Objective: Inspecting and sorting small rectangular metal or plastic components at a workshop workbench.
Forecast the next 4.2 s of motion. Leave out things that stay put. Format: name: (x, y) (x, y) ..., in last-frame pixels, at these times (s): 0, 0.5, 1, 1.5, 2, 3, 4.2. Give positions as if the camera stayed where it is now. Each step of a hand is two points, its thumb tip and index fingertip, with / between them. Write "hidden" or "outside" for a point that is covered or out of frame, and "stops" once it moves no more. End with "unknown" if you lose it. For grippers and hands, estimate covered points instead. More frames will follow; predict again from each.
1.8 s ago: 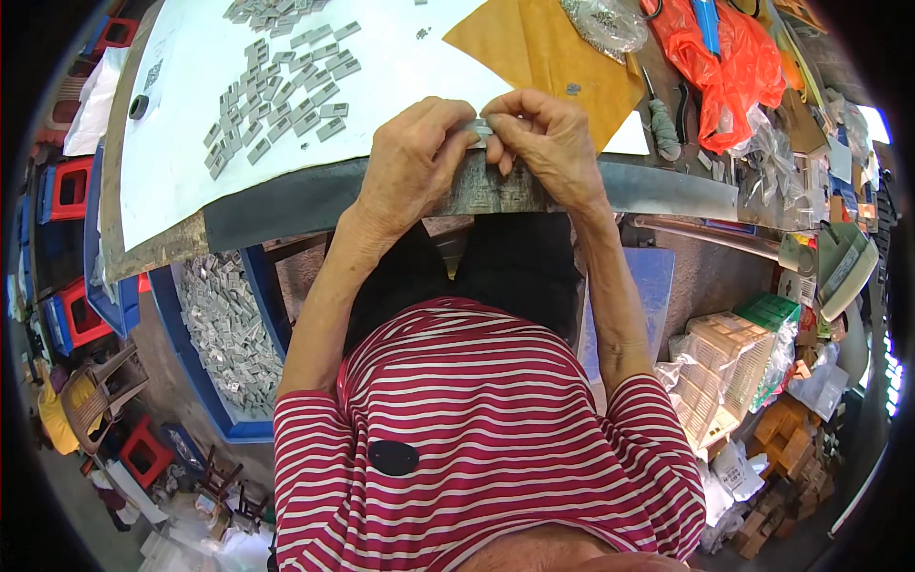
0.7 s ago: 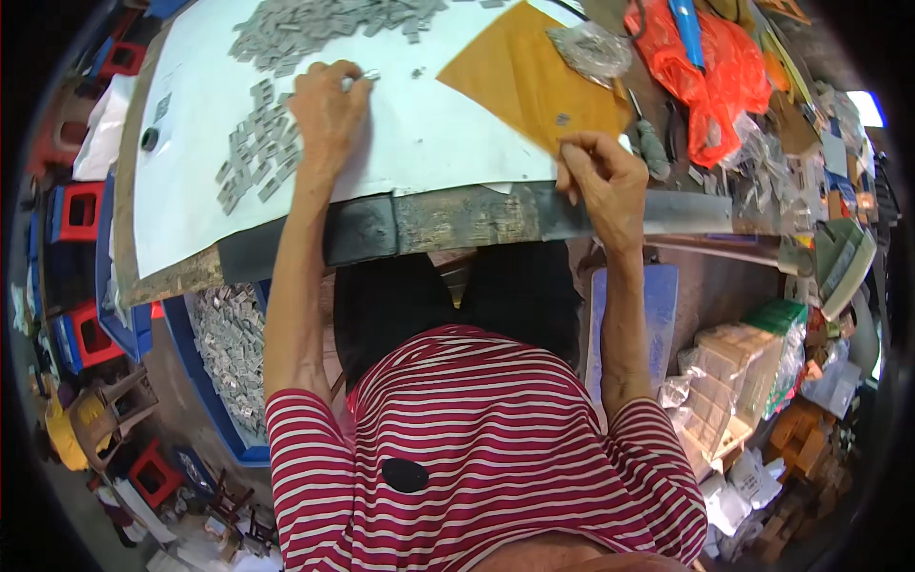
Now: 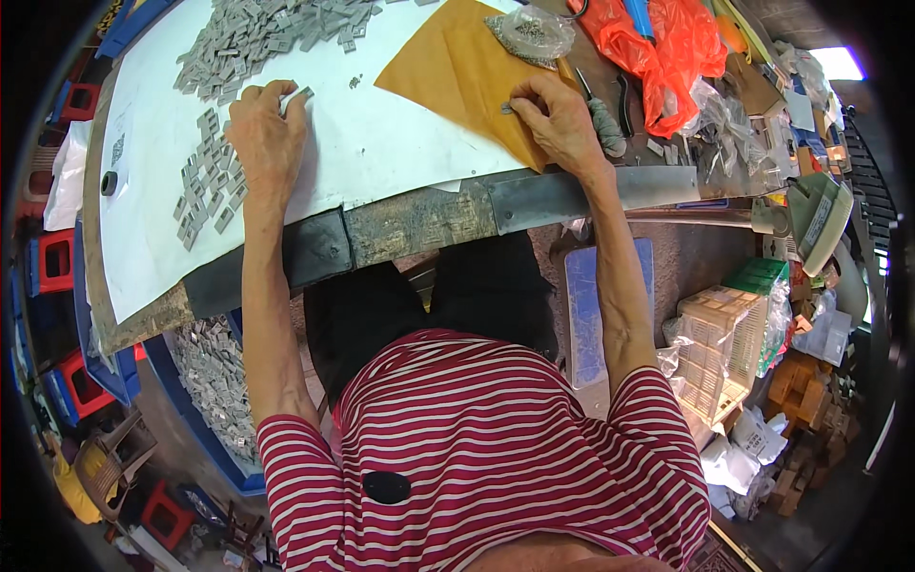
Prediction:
grey rectangular plate: hidden hidden hidden hidden (351, 36) (447, 140) (453, 148)
tiny metal insert: (508, 107) (505, 101) (513, 96) (521, 91) (530, 86) (460, 138) (454, 145)
left hand: (299, 99)/(293, 89) (317, 77)/(318, 66) (317, 48)/(320, 41) (351, 41)/(343, 35) (349, 42)/(350, 28) (430, 138)/(434, 133) (442, 149)/(447, 144)
right hand: (518, 101)/(521, 96) (515, 96)/(518, 92) (517, 98)/(524, 93) (522, 101)/(528, 98) (530, 87)/(534, 85) (473, 134)/(469, 122) (463, 141)/(461, 139)

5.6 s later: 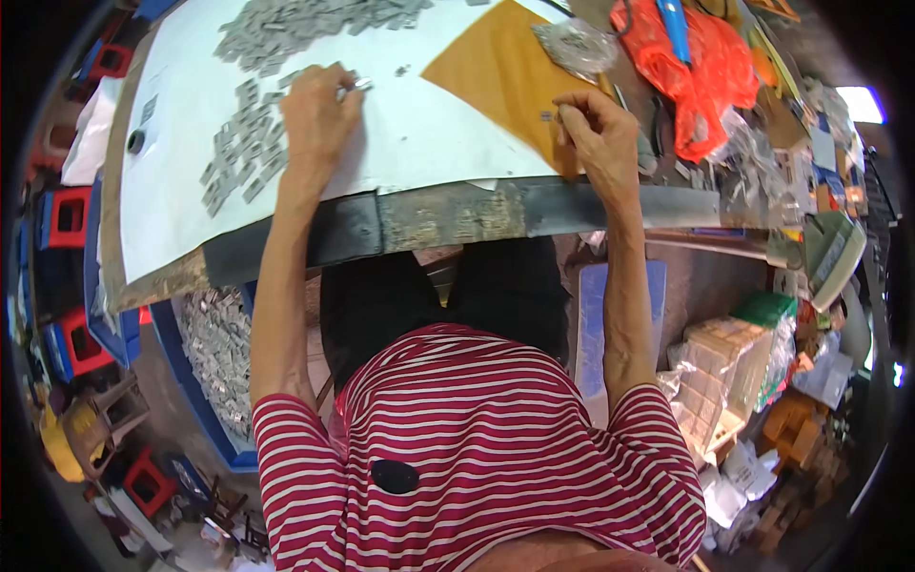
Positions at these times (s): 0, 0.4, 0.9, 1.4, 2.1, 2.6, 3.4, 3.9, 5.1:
grey rectangular plate: hidden hidden hidden hidden hidden (431, 16) (477, 61) (495, 124) (490, 154)
tiny metal insert: hidden hidden hidden (567, 97) (572, 109) (567, 103) (576, 101) (586, 104) (506, 150)
left hand: (355, 92)/(349, 89) (350, 95)/(341, 89) (350, 96)/(341, 85) (374, 82)/(373, 68) (406, 16)/(403, 9) (419, 17)/(426, 8) (478, 60)/(478, 52) (499, 139)/(501, 114) (490, 169)/(492, 153)
right hand: (561, 113)/(553, 109) (558, 113)/(558, 110) (556, 110)/(560, 106) (572, 95)/(568, 103) (578, 108)/(579, 105) (574, 106)/(574, 92) (583, 99)/(577, 92) (591, 106)/(582, 97) (514, 155)/(509, 144)

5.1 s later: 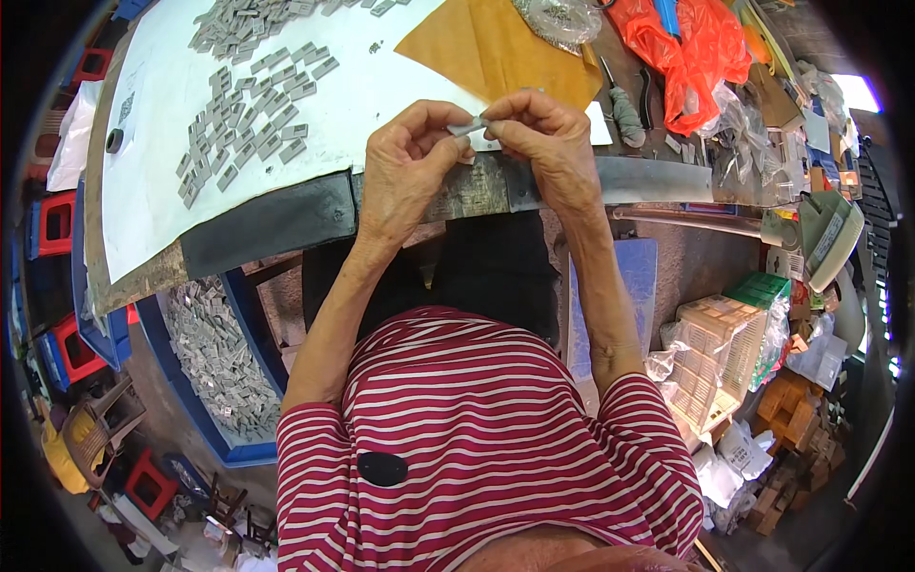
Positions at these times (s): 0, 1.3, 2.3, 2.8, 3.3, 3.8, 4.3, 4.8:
grey rectangular plate: (466, 126) (472, 134) (448, 118) (349, 82) (339, 73) (335, 75) hidden hidden
left hand: (466, 142)/(469, 124) (469, 138)/(470, 118) (441, 128)/(441, 109) (351, 91)/(344, 87) (333, 87)/(328, 76) (335, 90)/(329, 76) outside outside
right hand: (493, 126)/(487, 114) (488, 134)/(482, 124) (470, 111)/(460, 109) (524, 85)/(517, 79) (556, 99)/(553, 92) (553, 101)/(556, 96) (550, 103)/(558, 99) (562, 91)/(566, 91)

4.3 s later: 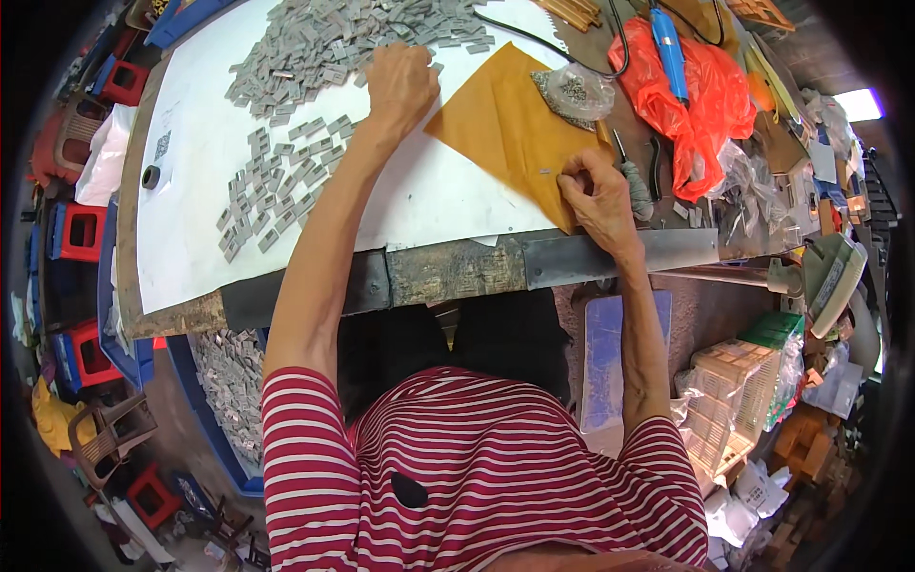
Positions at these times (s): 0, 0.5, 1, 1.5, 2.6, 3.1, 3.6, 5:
grey rectangular plate: hidden (444, 69) (458, 119) (506, 217) (509, 222) (515, 226) (514, 233) (497, 224)
tiny metal insert: (567, 174) (574, 173) (566, 181) (573, 176) (531, 218) (524, 225) (518, 232) hidden
left hand: (430, 70)/(424, 62) (432, 65)/(436, 60) (464, 125)/(461, 107) (500, 213)/(494, 199) (498, 220)/(501, 213) (501, 225)/(508, 218) (502, 229)/(510, 224) (490, 233)/(492, 219)
right hand: (568, 180)/(575, 176) (579, 172)/(582, 170) (574, 176)/(569, 168) (584, 170)/(576, 170) (542, 210)/(539, 209) (530, 220)/(533, 223) (527, 223)/(527, 225) (515, 214)/(514, 217)

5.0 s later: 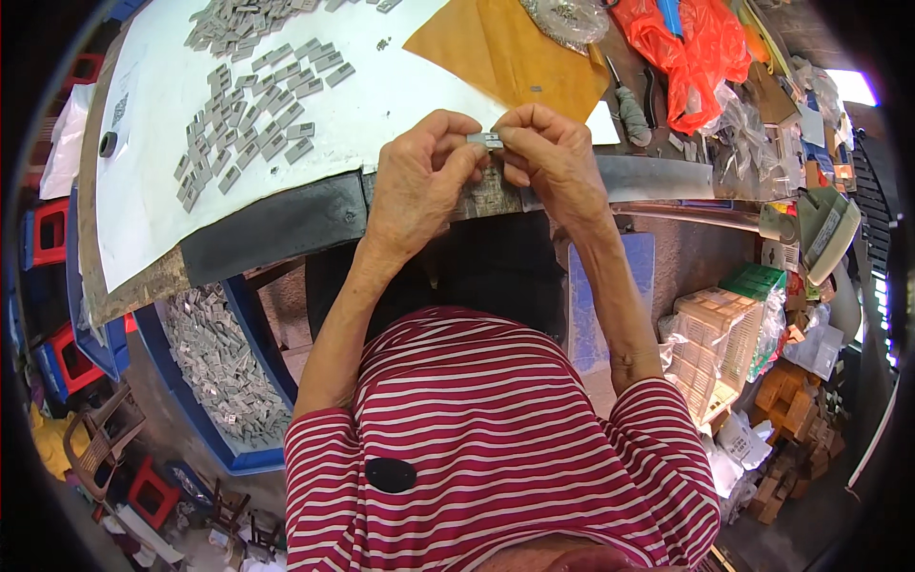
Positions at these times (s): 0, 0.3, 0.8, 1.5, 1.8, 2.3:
grey rectangular plate: (485, 140) (473, 134) (368, 102) (338, 98) (339, 99) hidden
left hand: (478, 149)/(479, 136) (463, 145)/(461, 127) (370, 112)/(360, 102) (333, 108)/(327, 99) (335, 110)/(328, 100) (352, 81)/(349, 62)
right hand: (505, 128)/(504, 133) (489, 124)/(486, 125) (507, 101)/(501, 100) (548, 93)/(548, 86) (541, 91)/(544, 85) (541, 88)/(548, 83)

